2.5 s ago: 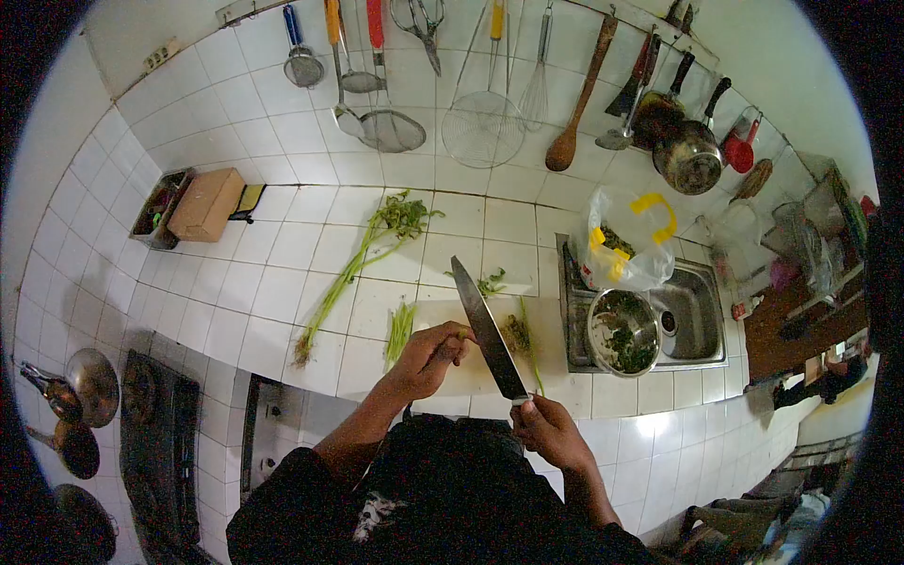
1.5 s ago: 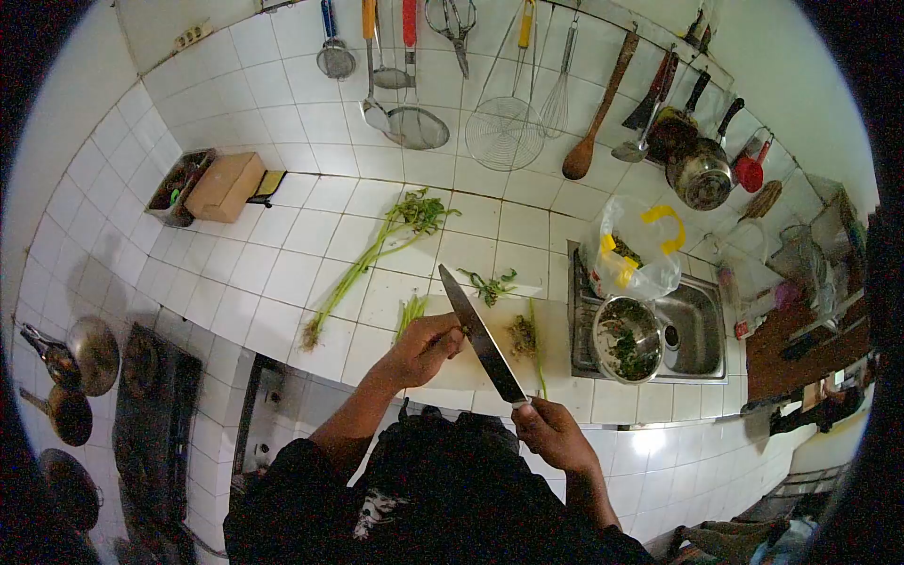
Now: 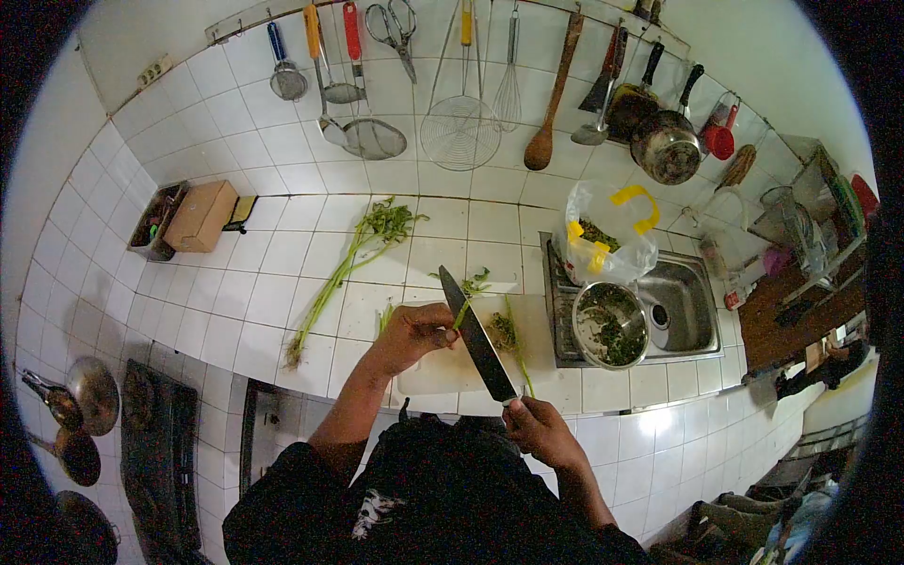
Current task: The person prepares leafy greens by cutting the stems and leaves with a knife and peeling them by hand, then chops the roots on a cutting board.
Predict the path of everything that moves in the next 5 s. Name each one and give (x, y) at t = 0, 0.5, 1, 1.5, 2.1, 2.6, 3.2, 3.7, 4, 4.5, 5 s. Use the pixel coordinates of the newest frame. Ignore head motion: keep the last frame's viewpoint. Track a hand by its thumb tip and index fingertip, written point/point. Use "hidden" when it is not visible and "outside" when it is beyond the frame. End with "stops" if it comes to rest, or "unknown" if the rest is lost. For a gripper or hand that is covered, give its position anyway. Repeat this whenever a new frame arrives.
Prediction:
large kitchen knife: (479, 347) (470, 353) (456, 369) (496, 350) (530, 345) (542, 336) (522, 340) (476, 384) (467, 373) (483, 349) (509, 352)
short green stem piece: (462, 314) (453, 334) (431, 273) (389, 315) hidden hidden hidden hidden hidden hidden hidden
long green stalk: (518, 349) (518, 349) (518, 349) (518, 349) (517, 338) (527, 338) (487, 342) (458, 345) (456, 343) (456, 337) (445, 324)
left hand: (457, 336)/(461, 326) (456, 343)/(455, 333) (432, 292)/(433, 280) (391, 319)/(389, 321) (413, 324)/(409, 322) (470, 348)/(465, 342) (489, 339)/(492, 338) (442, 363)/(438, 357) (441, 363)/(436, 357) (439, 322)/(434, 320) (444, 341)/(433, 335)
right hand: (512, 400)/(508, 421) (499, 405)/(500, 428) (489, 405)/(491, 427) (519, 385)/(519, 408) (522, 375)/(538, 370) (538, 379)/(547, 370) (510, 391)/(522, 388) (497, 396)/(503, 408) (479, 386)/(486, 396) (506, 381)/(506, 395) (529, 387)/(526, 401)

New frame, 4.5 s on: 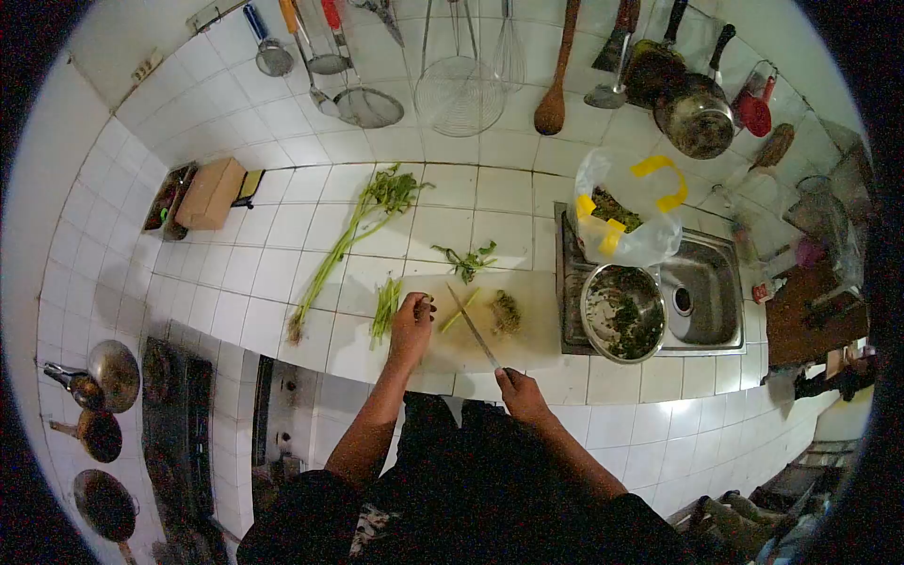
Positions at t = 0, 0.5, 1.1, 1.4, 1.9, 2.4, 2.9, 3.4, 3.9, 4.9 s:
large kitchen knife: (477, 333) (506, 338) (480, 328) (475, 331) (471, 338) (468, 351) (460, 372) (455, 363) (466, 353) (475, 331)
long green stalk: (452, 318) (442, 303) (450, 310) (447, 315) (448, 322) (448, 333) (439, 350) (435, 340) (444, 341) (470, 335)
left hand: (432, 303)/(428, 299) (439, 321)/(428, 314) (443, 308)/(456, 316) (452, 317)/(452, 316) (451, 329)/(458, 319) (451, 345)/(455, 338) (447, 370)/(445, 362) (443, 360)/(438, 351) (444, 354)/(442, 348) (471, 342)/(465, 326)
right hand: (498, 370)/(501, 383) (523, 378)/(522, 392) (514, 391)/(512, 408) (512, 396)/(508, 416) (509, 403)/(509, 420) (506, 414)/(509, 432) (504, 429)/(510, 446) (497, 426)/(497, 420) (508, 414)/(506, 429) (513, 393)/(511, 410)

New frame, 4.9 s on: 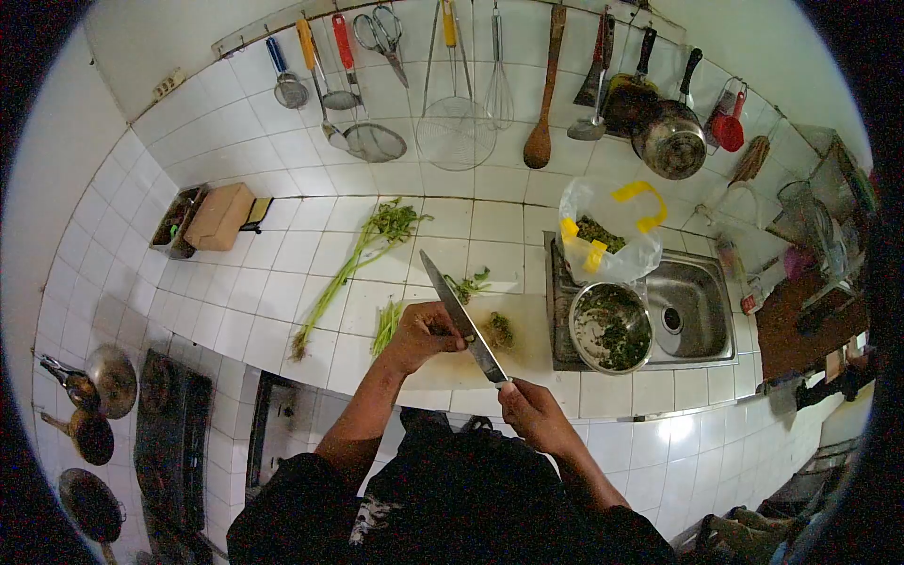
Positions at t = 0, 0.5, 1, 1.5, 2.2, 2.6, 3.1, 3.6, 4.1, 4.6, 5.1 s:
large kitchen knife: (469, 331) (467, 336) (471, 336) (477, 334) (488, 323) (488, 321) (481, 321) (473, 327) (480, 324) (475, 330) (466, 344)
long green stalk: (465, 338) (463, 314) (463, 305) (474, 303) (487, 306) (482, 293) (489, 313) (483, 313) (484, 296) (481, 287) (458, 273)
left hand: (466, 342)/(461, 329) (459, 328)/(451, 300) (452, 314)/(453, 308) (462, 318)/(455, 327) (467, 319)/(469, 314) (467, 317)/(469, 314) (471, 325)/(470, 328) (463, 315)/(465, 313) (461, 307)/(472, 311) (461, 312)/(466, 320) (442, 294)/(452, 297)
right hand: (504, 384)/(503, 405) (502, 388)/(505, 410) (508, 380)/(505, 403) (512, 380)/(507, 406) (524, 370)/(516, 396) (522, 372)/(516, 401) (513, 370)/(509, 397) (501, 379)/(498, 402) (513, 370)/(506, 398) (500, 380)/(498, 401) (495, 384)/(495, 407)

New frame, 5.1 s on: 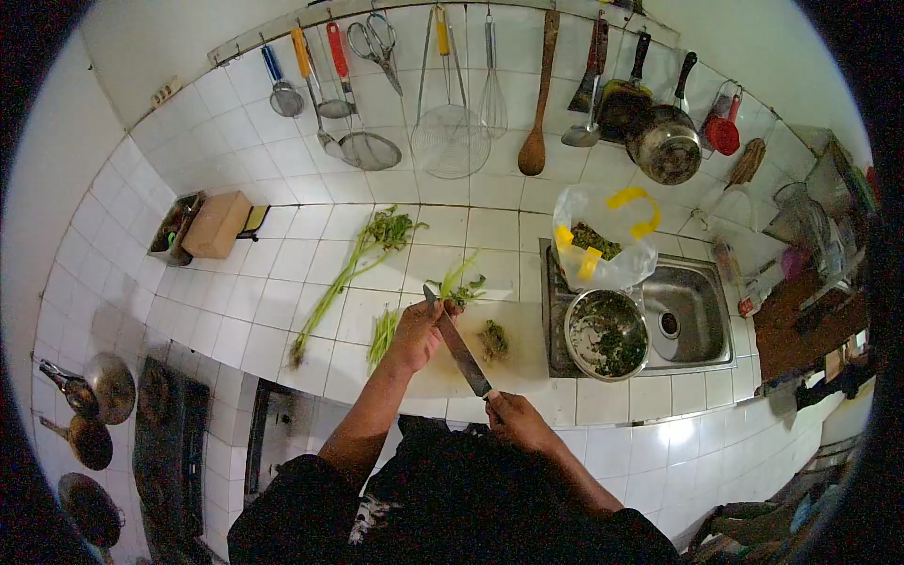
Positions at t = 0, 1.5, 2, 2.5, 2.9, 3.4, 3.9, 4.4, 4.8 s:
large kitchen knife: (460, 353) (471, 363) (475, 362) (475, 360) (475, 362) (476, 362) (477, 365) (478, 369) (483, 372)
long green stalk: (452, 282) (382, 309) (378, 320) (364, 303) (379, 327) (370, 336) (389, 327) hidden hidden
left hand: (436, 303)/(446, 306) (385, 325)/(380, 326) (384, 328)/(374, 333) (375, 309)/(366, 319) (383, 344)/(376, 346) (383, 347)/(371, 352) (389, 347)/(377, 349) (393, 347)/(376, 334) (386, 343)/(376, 336)
right hand: (489, 393)/(490, 415) (500, 392)/(506, 415) (505, 393)/(509, 417) (505, 390)/(508, 413) (503, 394)/(507, 414) (501, 394)/(509, 415) (503, 397)/(508, 417) (504, 400)/(510, 421) (507, 404)/(514, 423)

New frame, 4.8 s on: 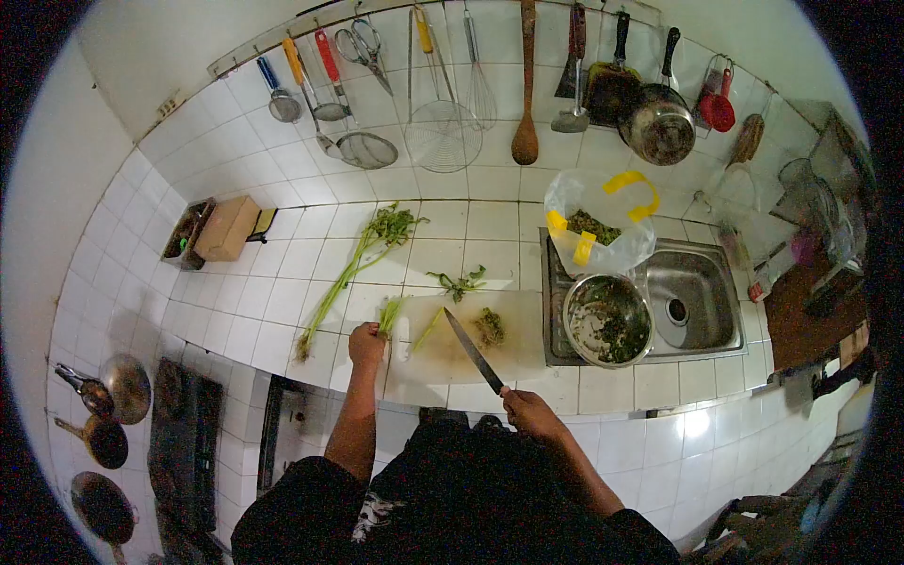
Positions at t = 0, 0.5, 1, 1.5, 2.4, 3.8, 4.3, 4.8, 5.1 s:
large kitchen knife: (477, 359) (469, 360) (458, 341) (449, 313) (410, 309) (398, 311) (409, 297) (421, 316) (414, 332)
cut green stalk section: (427, 331) (426, 320) (423, 315) (408, 285) (379, 297) (365, 291) (383, 297) (390, 295) (399, 303)
bunch of cut green stems: (387, 319) (369, 314) stops
left hand: (388, 334)/(379, 328) (418, 330)/(409, 317) (426, 329)/(423, 323) (410, 291)/(422, 294) (388, 295)/(406, 296) (373, 294)/(377, 295) (392, 310)/(394, 312) (395, 311)/(403, 307) (398, 312)/(401, 309)
right hand: (502, 391)/(510, 410) (492, 392)/(499, 412) (481, 372)/(482, 396) (471, 354)/(470, 379) (427, 354)/(428, 379) (416, 353)/(421, 378) (429, 339)/(428, 369) (443, 359)/(440, 385) (434, 370)/(436, 402)

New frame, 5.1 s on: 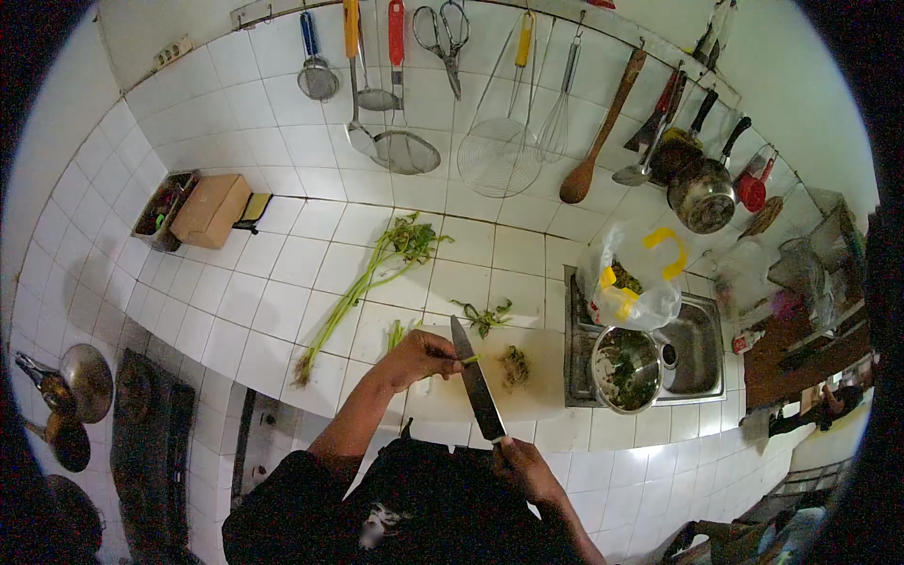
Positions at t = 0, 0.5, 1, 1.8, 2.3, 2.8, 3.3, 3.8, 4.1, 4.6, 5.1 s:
large kitchen knife: (479, 390) (493, 369) (496, 364) (499, 370) (485, 373) (476, 373) (465, 378) (485, 389) (495, 385) (494, 391) (509, 394)
cut green stalk section: (468, 360) (494, 366) (505, 358) (507, 336) (503, 341) (491, 327) (489, 335) (420, 310) (393, 342) hidden hidden
left hand: (459, 366)/(459, 361) (475, 370)/(480, 361) (484, 364)/(492, 369) (486, 361)/(497, 368) (481, 362)/(494, 370) (461, 341)/(490, 349) (457, 346)/(479, 358) (410, 324)/(417, 326) (394, 357)/(386, 352) (407, 361)/(398, 336) (404, 359)/(393, 334)
right hand: (506, 434)/(500, 462) (517, 419)/(505, 444) (520, 411)/(509, 441) (522, 419)/(511, 448) (509, 419)/(502, 448) (500, 419)/(491, 448) (493, 420)/(488, 449) (513, 424)/(512, 448) (518, 424)/(518, 445) (513, 429)/(512, 449) (529, 429)/(528, 452)

